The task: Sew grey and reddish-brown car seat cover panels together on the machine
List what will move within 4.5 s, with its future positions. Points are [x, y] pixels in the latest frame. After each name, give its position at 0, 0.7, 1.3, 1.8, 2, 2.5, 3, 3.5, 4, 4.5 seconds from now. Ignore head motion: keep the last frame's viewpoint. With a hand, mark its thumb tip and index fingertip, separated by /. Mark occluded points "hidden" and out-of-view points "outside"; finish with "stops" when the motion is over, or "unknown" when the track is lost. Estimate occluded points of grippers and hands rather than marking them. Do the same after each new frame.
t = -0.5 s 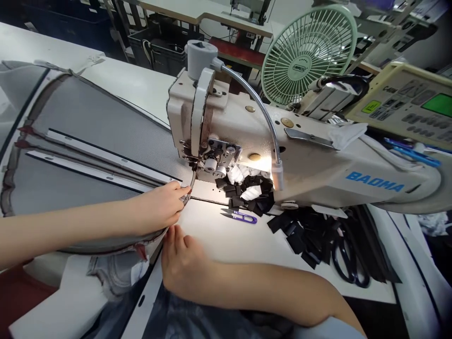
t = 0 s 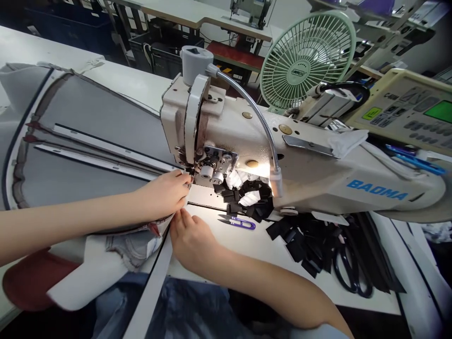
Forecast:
grey car seat cover: [88, 169] [91, 169] [91, 167] [98, 165] [96, 162] [98, 159] [88, 145] [83, 144] [80, 150] [85, 145]
long white plastic strip with black edge: [153, 287] [155, 288] [149, 291] [148, 289] [150, 286] [153, 292] [147, 303] [140, 313] [157, 289] [153, 283]
left hand: [183, 196]/[178, 200] [175, 208]/[170, 215] [184, 198]/[182, 202] [184, 199]/[186, 200] [186, 194]/[190, 192] [164, 199]/[168, 191] [172, 197]/[168, 195] [166, 195]/[164, 199] [172, 197]/[167, 200] [172, 193]/[169, 194]
right hand: [177, 235]/[173, 223] [166, 267]/[151, 262] [173, 239]/[172, 230] [173, 237]/[169, 226] [178, 228]/[174, 220] [171, 226]/[171, 222] [161, 232]/[159, 214] [127, 235]/[132, 214] [185, 233]/[175, 219] [178, 231]/[173, 220]

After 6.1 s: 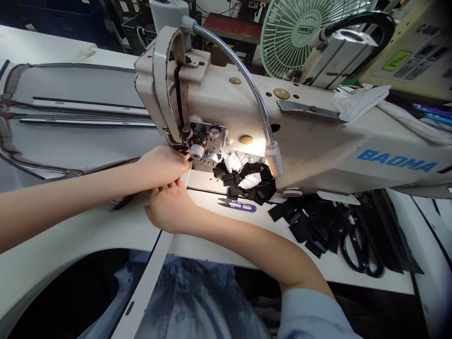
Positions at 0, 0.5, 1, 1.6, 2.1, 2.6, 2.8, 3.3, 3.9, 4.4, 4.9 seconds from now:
grey car seat cover: [76, 134] [79, 130] [71, 153] [72, 160] [59, 139] [66, 171] [68, 174] [76, 182] [81, 173] [71, 190] [95, 190]
long white plastic strip with black edge: [150, 273] [156, 266] [154, 267] [155, 271] [155, 276] [155, 281] [162, 271] [158, 270] [162, 263] [156, 265] [160, 290]
left hand: [176, 165]/[178, 169] [173, 167]/[175, 170] [182, 171]/[182, 172] [185, 169]/[184, 172] unknown
right hand: [146, 205]/[154, 191] [168, 210]/[161, 197] [185, 196]/[184, 196] [184, 193]/[182, 189] [140, 211]/[144, 201] unknown

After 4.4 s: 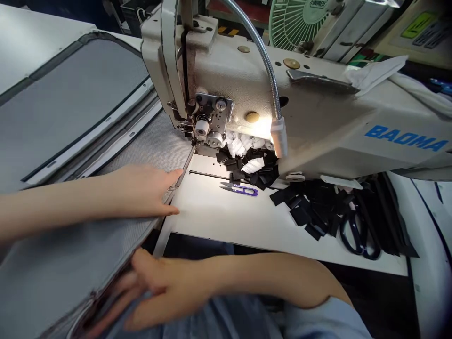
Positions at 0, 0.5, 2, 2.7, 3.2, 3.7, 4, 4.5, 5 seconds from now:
grey car seat cover: [81, 165] [103, 168] [110, 156] [110, 158] [108, 152] [111, 148] [116, 135] [118, 130] [117, 131]
long white plastic strip with black edge: [162, 240] [167, 262] [177, 207] [174, 201] hidden hidden hidden hidden hidden
left hand: [178, 206]/[178, 174] [169, 201]/[183, 181] [182, 167]/[191, 163] [182, 159]/[194, 157] [184, 159]/[192, 149] [186, 158]/[185, 146] [189, 146]/[184, 135] [175, 208]/[188, 184] [166, 180]/[178, 173]
right hand: [111, 328]/[100, 300] [174, 242]/[167, 229] [180, 198]/[180, 192] [181, 197]/[178, 188] [183, 188]/[181, 183] [185, 188]/[185, 187] [188, 176]/[186, 173] [167, 187]/[168, 184] [173, 189]/[173, 198]

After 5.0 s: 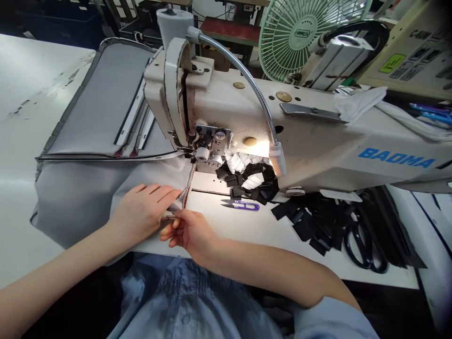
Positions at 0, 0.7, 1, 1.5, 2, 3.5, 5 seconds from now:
grey car seat cover: [117, 158] [110, 155] [115, 148] [117, 140] [119, 131] [121, 130] [121, 121]
small white fabric tab: hidden hidden hidden hidden hidden [234, 163] [196, 180]
left hand: [166, 203]/[178, 194] [170, 199]/[179, 193] [174, 192]/[183, 186] [175, 189]/[184, 184] [179, 178]/[186, 177] [178, 180]/[187, 180] [177, 173]/[189, 172]
right hand: [173, 212]/[174, 222] [190, 209]/[181, 201] [190, 199]/[185, 197] [197, 192]/[190, 192] [197, 186]/[189, 177] [234, 167]/[235, 166] [204, 184]/[202, 179]

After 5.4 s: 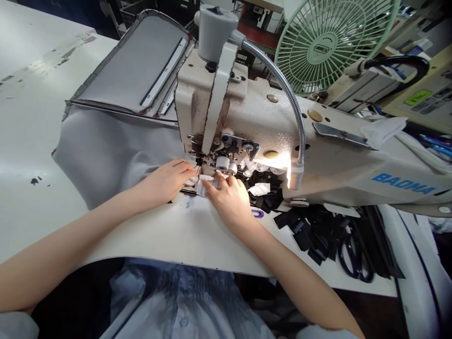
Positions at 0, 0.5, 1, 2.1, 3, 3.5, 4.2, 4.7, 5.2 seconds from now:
small white fabric tab: [203, 186] [201, 180] [201, 182] [194, 183] [199, 183] [202, 180] [197, 173] [196, 171] hidden
right hand: [211, 191]/[207, 182] [207, 182]/[210, 187] [205, 182]/[206, 180] [199, 186]/[198, 175] [199, 187]/[201, 178] [210, 183]/[208, 184] [199, 183]/[195, 178] [202, 185]/[195, 177] [202, 179]/[198, 173]

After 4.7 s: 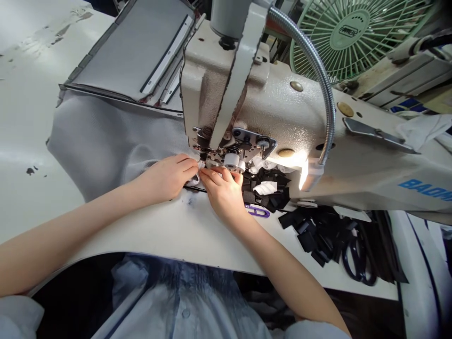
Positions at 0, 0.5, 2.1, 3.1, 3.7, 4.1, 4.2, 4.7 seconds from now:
grey car seat cover: [126, 105] [129, 103] [109, 66] [104, 119] [118, 115] [118, 115] [119, 114] [119, 109]
right hand: [206, 181]/[198, 172] [205, 175]/[202, 168] [175, 165]/[168, 150] [172, 197]/[164, 190] [184, 225]/[182, 219] [195, 183]/[195, 180] [199, 179]/[199, 180] [199, 182]/[200, 180]

